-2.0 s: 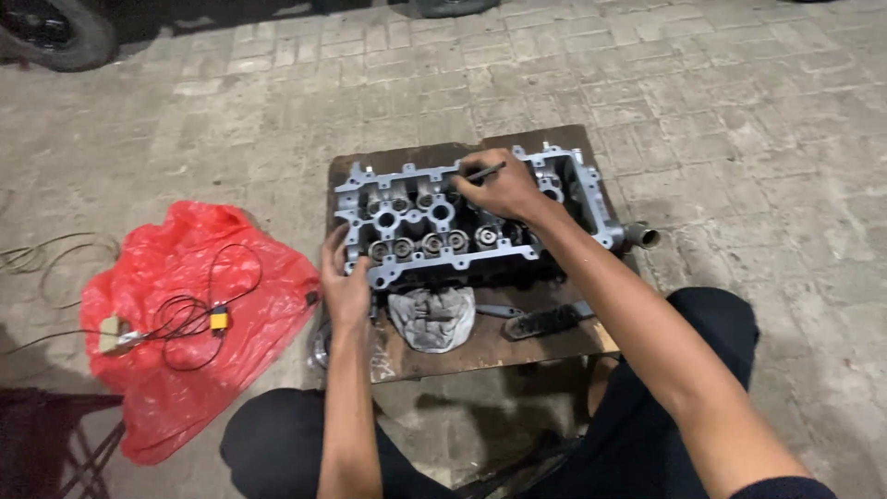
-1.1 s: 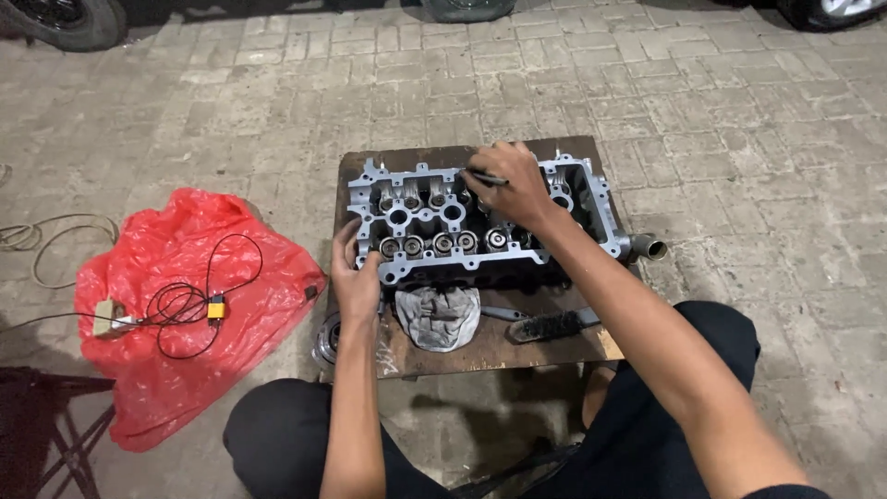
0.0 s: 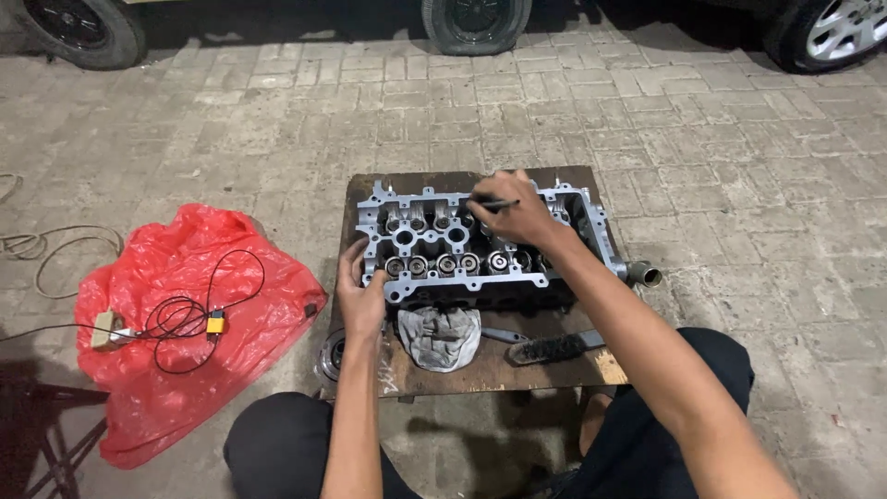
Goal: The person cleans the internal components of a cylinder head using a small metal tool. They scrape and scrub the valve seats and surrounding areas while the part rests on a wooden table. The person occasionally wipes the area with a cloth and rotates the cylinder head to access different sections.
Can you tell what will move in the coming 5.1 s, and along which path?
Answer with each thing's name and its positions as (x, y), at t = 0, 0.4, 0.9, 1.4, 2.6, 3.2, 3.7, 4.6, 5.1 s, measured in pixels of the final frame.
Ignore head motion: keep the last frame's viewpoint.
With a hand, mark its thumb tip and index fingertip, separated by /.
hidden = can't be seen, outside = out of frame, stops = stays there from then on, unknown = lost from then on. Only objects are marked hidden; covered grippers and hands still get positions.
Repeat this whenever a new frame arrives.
thin metal scraping tool: (495, 204) (498, 205) (500, 202) (493, 209) (514, 180) (521, 190) (509, 201) (503, 198) (503, 194)
right hand: (473, 209)/(477, 209) (478, 220)/(475, 219) (473, 208)/(476, 214) (468, 213)/(470, 216) (484, 168)/(485, 175) (502, 177)/(489, 177) (492, 197)/(479, 205) (484, 188)/(479, 194) (474, 200)/(476, 191)

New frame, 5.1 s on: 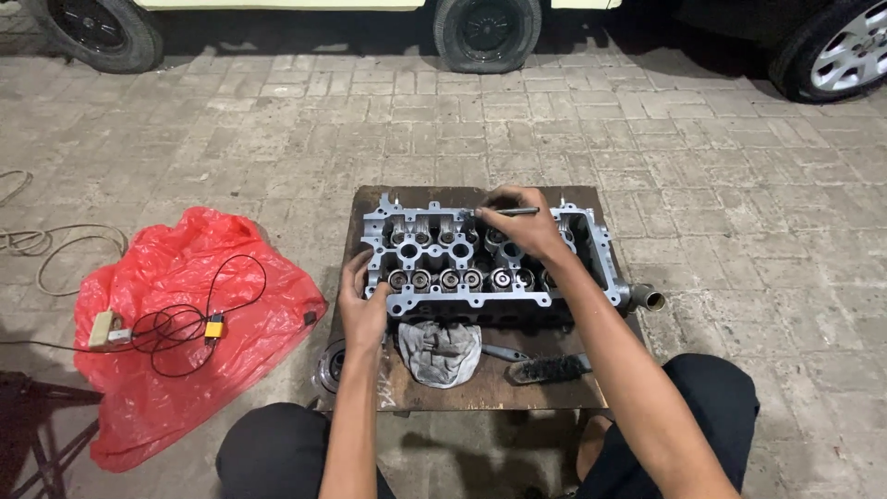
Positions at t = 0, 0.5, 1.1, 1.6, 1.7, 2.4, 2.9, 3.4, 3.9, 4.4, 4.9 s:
thin metal scraping tool: (507, 212) (511, 200) (506, 211) (502, 213) (502, 210) (486, 198) (489, 197) (483, 186) (482, 192) (492, 192) (476, 191)
right hand: (478, 217)/(481, 208) (497, 204)/(492, 199) (486, 220)/(484, 216) (485, 224)/(480, 217) (485, 215)/(480, 210) (474, 217)/(474, 218) (477, 214)/(477, 211) (469, 204)/(474, 207) (472, 210)/(476, 214) (473, 208)/(481, 212) (469, 216)/(480, 221)

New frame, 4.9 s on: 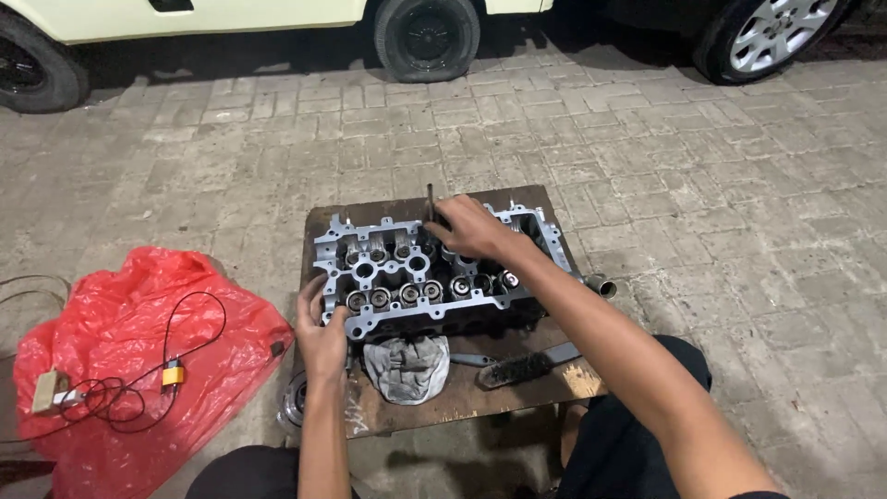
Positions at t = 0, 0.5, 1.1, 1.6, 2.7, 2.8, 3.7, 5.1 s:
thin metal scraping tool: (430, 205) (424, 212) (431, 208) (460, 205) (425, 211) (406, 222) (428, 204) (389, 203)
right hand: (426, 231)/(437, 234) (419, 229)/(428, 233) (434, 237)/(435, 238) (443, 221)/(442, 216) (407, 225)/(402, 232) (393, 231)/(392, 235) (406, 225)/(404, 221) (388, 228)/(400, 223)

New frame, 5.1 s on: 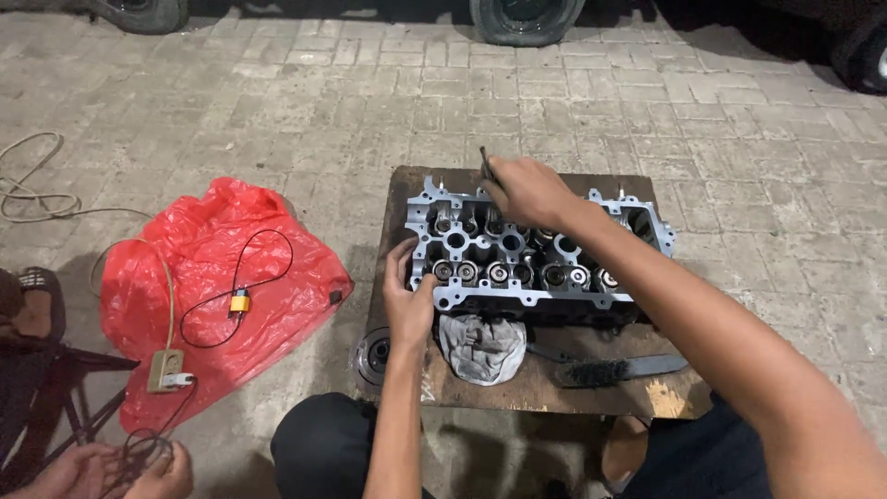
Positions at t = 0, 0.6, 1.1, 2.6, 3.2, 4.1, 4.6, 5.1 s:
thin metal scraping tool: (486, 168) (481, 180) (468, 186) (482, 172) (492, 183) (519, 205) (499, 217) (505, 194)
right hand: (481, 194)/(493, 190) (485, 202)/(481, 195) (479, 212)/(472, 200) (475, 193)/(484, 192) (485, 201)/(494, 200) (498, 213)/(500, 211) (496, 227)/(493, 222) (497, 215)/(494, 212)

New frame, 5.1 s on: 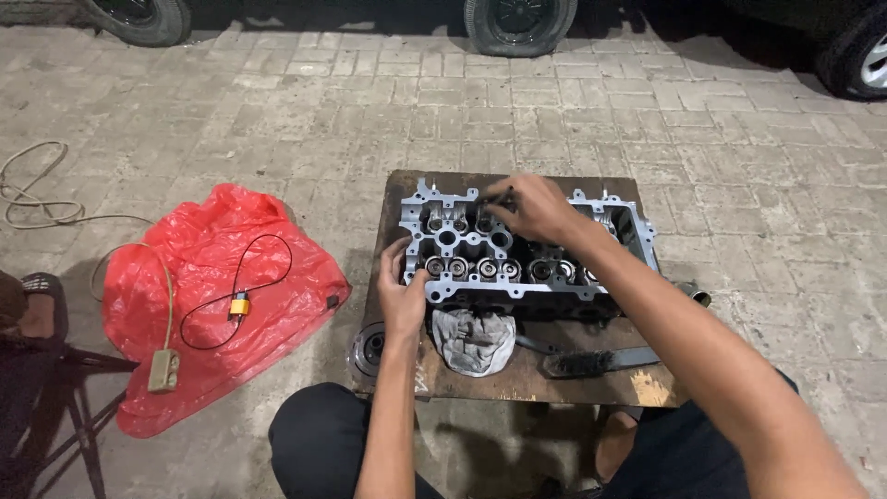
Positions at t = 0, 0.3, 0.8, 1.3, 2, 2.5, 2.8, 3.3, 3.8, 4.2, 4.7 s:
thin metal scraping tool: (496, 197) (494, 209) (494, 199) (497, 192) (491, 194) (480, 180) (479, 181) (477, 189) (482, 191) (480, 185) (477, 193)
right hand: (488, 216)/(486, 214) (486, 221)/(485, 218) (485, 209)/(483, 204) (482, 203)/(481, 201) (469, 200)/(467, 197) (466, 197)/(468, 196) (468, 205)/(468, 204) (464, 209)/(468, 210) (460, 202)/(460, 199) (466, 207)/(463, 204) (465, 211)/(464, 207)

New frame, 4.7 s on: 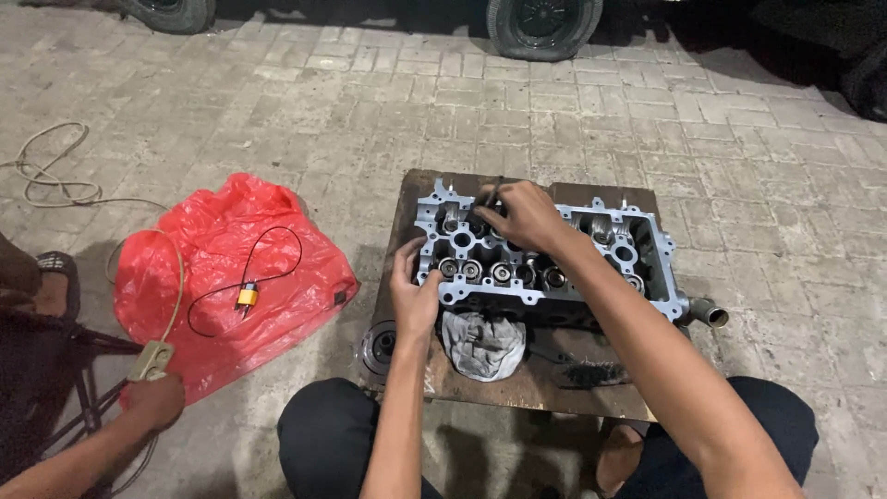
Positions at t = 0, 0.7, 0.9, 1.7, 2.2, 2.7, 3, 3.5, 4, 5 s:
thin metal scraping tool: (492, 195) (534, 174) (516, 199) (501, 210) (498, 206) (508, 211) (501, 208) (521, 210) (508, 227) (499, 220)
right hand: (479, 212)/(478, 208) (507, 168)/(519, 213) (495, 206)/(490, 200) (486, 207)/(493, 216) (486, 207)/(489, 213) (488, 211)/(489, 221) (484, 213)/(483, 219) (492, 212)/(496, 216) (485, 210)/(493, 230) (486, 210)/(489, 218)

